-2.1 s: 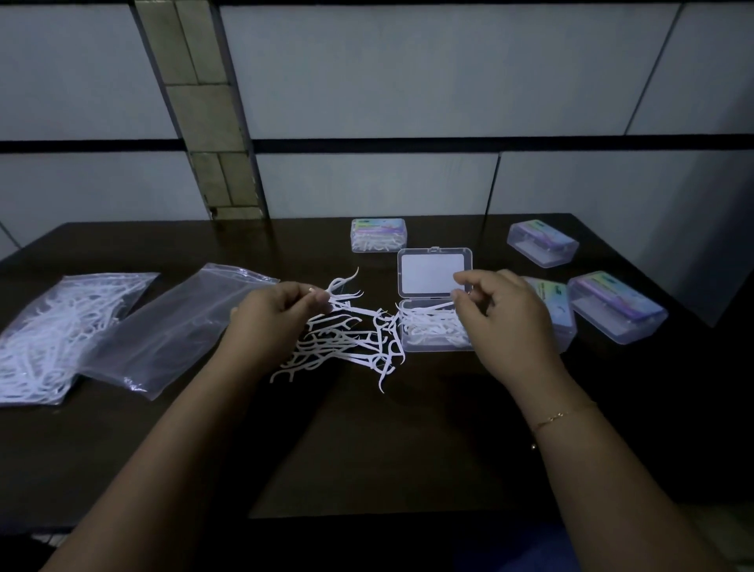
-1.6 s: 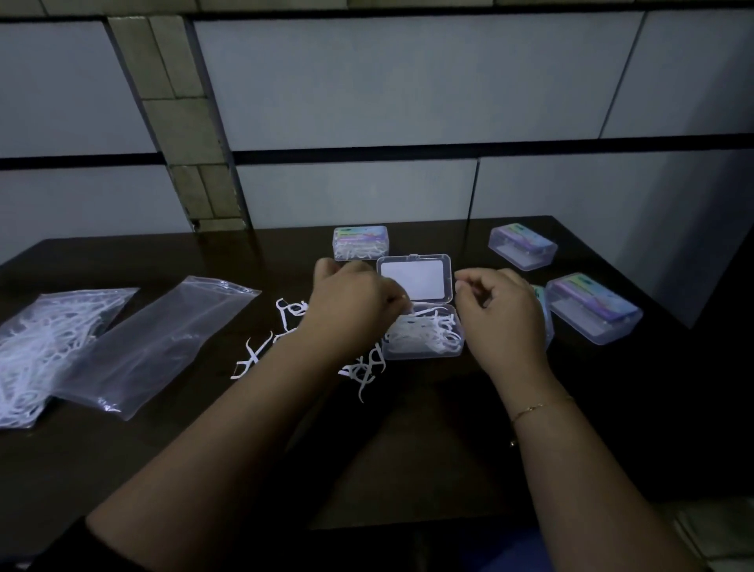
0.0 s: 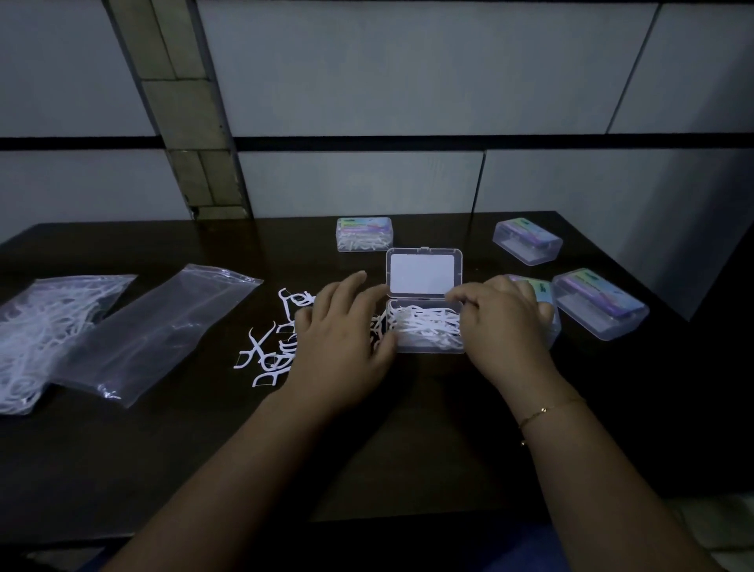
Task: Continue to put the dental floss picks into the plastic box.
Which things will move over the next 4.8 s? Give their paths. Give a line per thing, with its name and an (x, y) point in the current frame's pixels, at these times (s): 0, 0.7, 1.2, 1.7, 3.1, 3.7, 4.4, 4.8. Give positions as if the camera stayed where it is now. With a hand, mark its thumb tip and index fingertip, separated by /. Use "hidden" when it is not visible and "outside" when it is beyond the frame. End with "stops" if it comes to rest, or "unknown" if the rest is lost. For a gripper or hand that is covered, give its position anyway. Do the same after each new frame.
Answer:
bunch of white floss picks: hidden (329, 350) (334, 338) (372, 294) hidden hidden hidden hidden
left hand: (398, 322)/(387, 274) (293, 349)/(288, 319) (302, 352)/(294, 316) (315, 342)/(319, 313) (428, 301)/(430, 287) (410, 316)/(406, 300) (401, 298)/(396, 312) (400, 299)/(407, 275)
right hand: (468, 295)/(446, 284) (320, 354)/(324, 319) (335, 322)/(341, 326) (364, 280)/(357, 287) (480, 254)/(476, 256) (412, 311)/(418, 298) (438, 297)/(424, 292) (445, 291)/(433, 287)

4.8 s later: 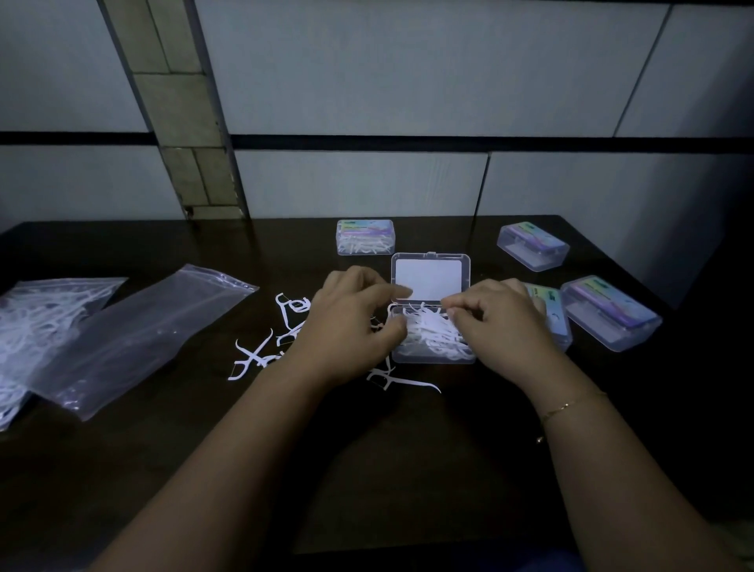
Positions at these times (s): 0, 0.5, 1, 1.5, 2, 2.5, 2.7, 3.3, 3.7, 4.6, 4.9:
bunch of white floss picks: hidden hidden (393, 380) (347, 391) (338, 384) (353, 396) (359, 393) (423, 323) hidden hidden hidden
bunch of white floss picks: hidden hidden hidden (317, 357) (313, 358) (317, 364) (319, 357) (318, 329) (413, 306) hidden hidden
left hand: (405, 308)/(412, 282) (413, 313)/(412, 289) (323, 331)/(332, 317) (312, 347)/(315, 337) (307, 348)/(310, 339) (316, 363)/(307, 361) (313, 353)/(303, 359) (310, 332)/(316, 328) (402, 300)/(408, 300) (447, 375)/(401, 281) (448, 375)/(429, 287)
right hand: (452, 299)/(438, 294) (463, 295)/(443, 287) (400, 350)/(399, 357) (370, 373)/(365, 383) (361, 376)/(361, 382) (366, 412)/(381, 405) (371, 408)/(388, 405) (432, 321)/(430, 324) (478, 279)/(474, 286) (447, 330)/(434, 305) (450, 321)/(426, 309)

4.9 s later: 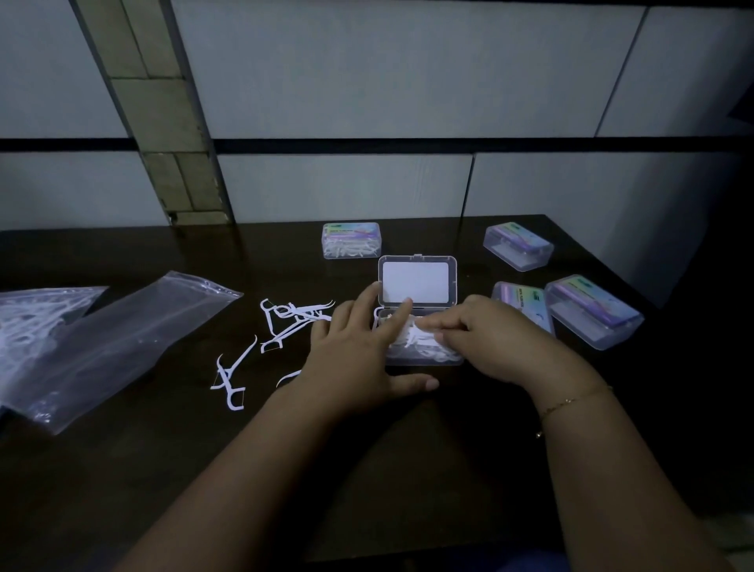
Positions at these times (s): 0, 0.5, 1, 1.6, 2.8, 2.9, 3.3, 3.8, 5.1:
bunch of white floss picks: hidden hidden (316, 369) (290, 375) (323, 404) (325, 395) (405, 309) hidden hidden
bunch of white floss picks: (231, 375) (231, 375) (231, 375) (229, 361) (252, 380) (252, 369) (273, 349) (404, 308) hidden
left hand: (434, 378)/(414, 290) (431, 372)/(391, 264) (250, 368)/(232, 305) (259, 366)/(243, 353) (259, 389)/(255, 394) (264, 376)/(260, 379) (283, 357)/(283, 349) (395, 314)/(409, 293) (428, 346)/(357, 247)
right hand: (435, 324)/(411, 312) (434, 315)/(419, 296) (336, 349)/(327, 325) (294, 368)/(308, 364) (327, 403)/(335, 407) (328, 398)/(336, 404) (408, 313)/(407, 320) (447, 287)/(442, 282) (454, 282)/(476, 243)

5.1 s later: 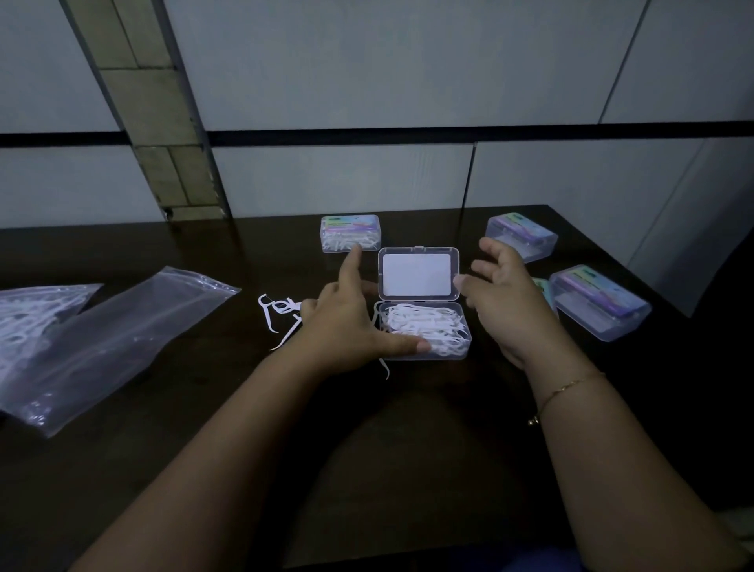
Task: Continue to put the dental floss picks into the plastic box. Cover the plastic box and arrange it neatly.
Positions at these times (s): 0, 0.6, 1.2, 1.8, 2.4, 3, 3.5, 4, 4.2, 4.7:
clear plastic floss box with pastel label: (423, 324) (434, 317) (422, 309) (431, 299) (415, 242) (381, 223) stops
clear plastic floss box with pastel label: (522, 236) (522, 236) (522, 236) (522, 236) (522, 236) (522, 236) (511, 229) (428, 282) (429, 304) (429, 308)
clear plastic floss box with pastel label: (351, 232) (351, 232) (351, 232) (351, 232) (351, 229) (329, 222) stops
left hand: (431, 340)/(357, 240) (422, 322)/(407, 260) (407, 308)/(409, 277) (402, 312)/(392, 260) (376, 249)/(367, 210) (355, 245)/(340, 208) (450, 255)/(436, 209) (429, 308)/(399, 237) (428, 326)/(400, 244) (429, 334)/(395, 262)
right hand: (456, 274)/(479, 233) (442, 298)/(431, 278) (432, 312)/(419, 292) (427, 318)/(447, 296) (430, 245)/(426, 242) (391, 230)/(388, 218) (514, 262)/(534, 234) (425, 295)/(434, 282) (421, 321)/(424, 301) (421, 336)/(419, 306)

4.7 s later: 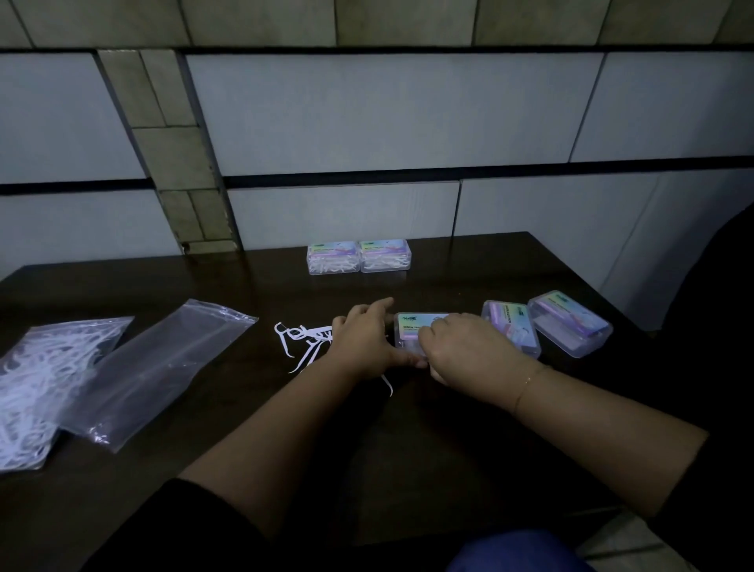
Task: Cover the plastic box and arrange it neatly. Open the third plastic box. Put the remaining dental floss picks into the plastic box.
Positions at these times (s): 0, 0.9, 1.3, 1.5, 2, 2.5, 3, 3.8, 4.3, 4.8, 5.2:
bunch of white floss picks: (388, 384) (388, 384) (388, 384) (369, 361) (346, 385) (353, 382) (341, 399) (415, 327) (421, 344) hidden hidden
bunch of white floss picks: hidden hidden hidden hidden (310, 352) (318, 354) (312, 359) (301, 374) (339, 336) (427, 327) hidden
left hand: (425, 355)/(393, 291) (421, 352)/(373, 274) (321, 337)/(295, 304) (312, 351)/(307, 332) (306, 354)/(302, 341) (299, 350)/(308, 344) (311, 355)/(307, 347) (296, 374)/(282, 360) (334, 337)/(336, 334) (419, 317)/(425, 317) (342, 312)/(346, 306)
right hand: (418, 358)/(416, 331) (426, 271)/(418, 252) (372, 355)/(384, 356) (375, 383)/(378, 368) (362, 368)/(366, 354) (352, 380)/(370, 370) (347, 407)/(362, 380) (429, 333)/(434, 329) (436, 337)/(436, 335) (446, 326)/(447, 325) (376, 324)/(387, 328)

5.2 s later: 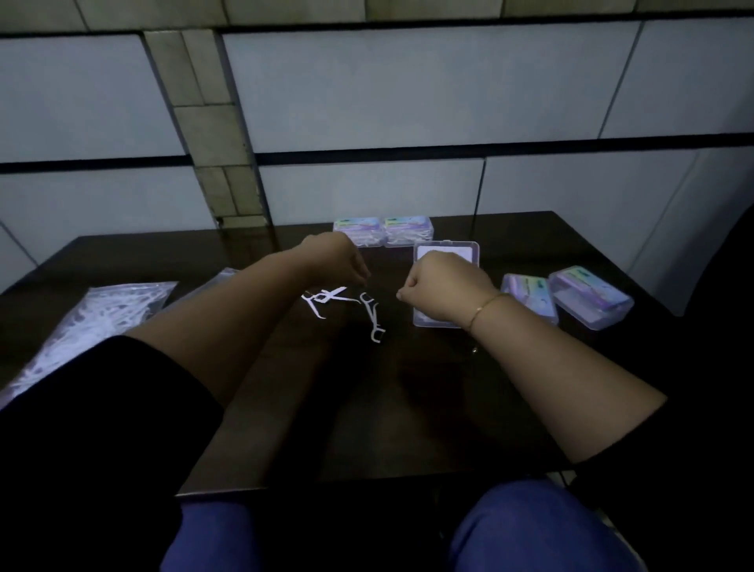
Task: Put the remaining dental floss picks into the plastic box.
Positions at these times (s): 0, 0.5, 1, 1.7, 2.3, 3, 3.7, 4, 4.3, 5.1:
bunch of white floss picks: (372, 318) (366, 314) (359, 312) (415, 252) (449, 307) hidden hidden hidden hidden hidden
white floss pick: (331, 294) (339, 290) (330, 300) (353, 261) (426, 265) hidden hidden hidden hidden hidden
white floss pick: hidden hidden (337, 324) (337, 324) (337, 324) (337, 324) (338, 336) (374, 304) (449, 308) hidden
white floss pick: hidden hidden hidden (306, 304) (306, 304) (306, 304) (299, 316) (307, 321) (357, 293) hidden
left hand: (366, 280)/(370, 275) (332, 297)/(335, 286) (336, 299)/(317, 296) (355, 261)/(356, 258) (427, 264)/(429, 261) (380, 281)/(386, 275) (298, 311)/(285, 309) (310, 320)/(293, 315) (359, 297)/(356, 293) (350, 284)/(351, 275)
right hand: (398, 290)/(408, 296) (374, 315)/(379, 306) (369, 331)/(384, 325) (422, 273)/(421, 273) (452, 296)/(456, 295) (406, 294)/(411, 290) (350, 338)/(373, 338) (390, 317)/(398, 319) (462, 300)/(465, 307) (370, 294)/(372, 301)

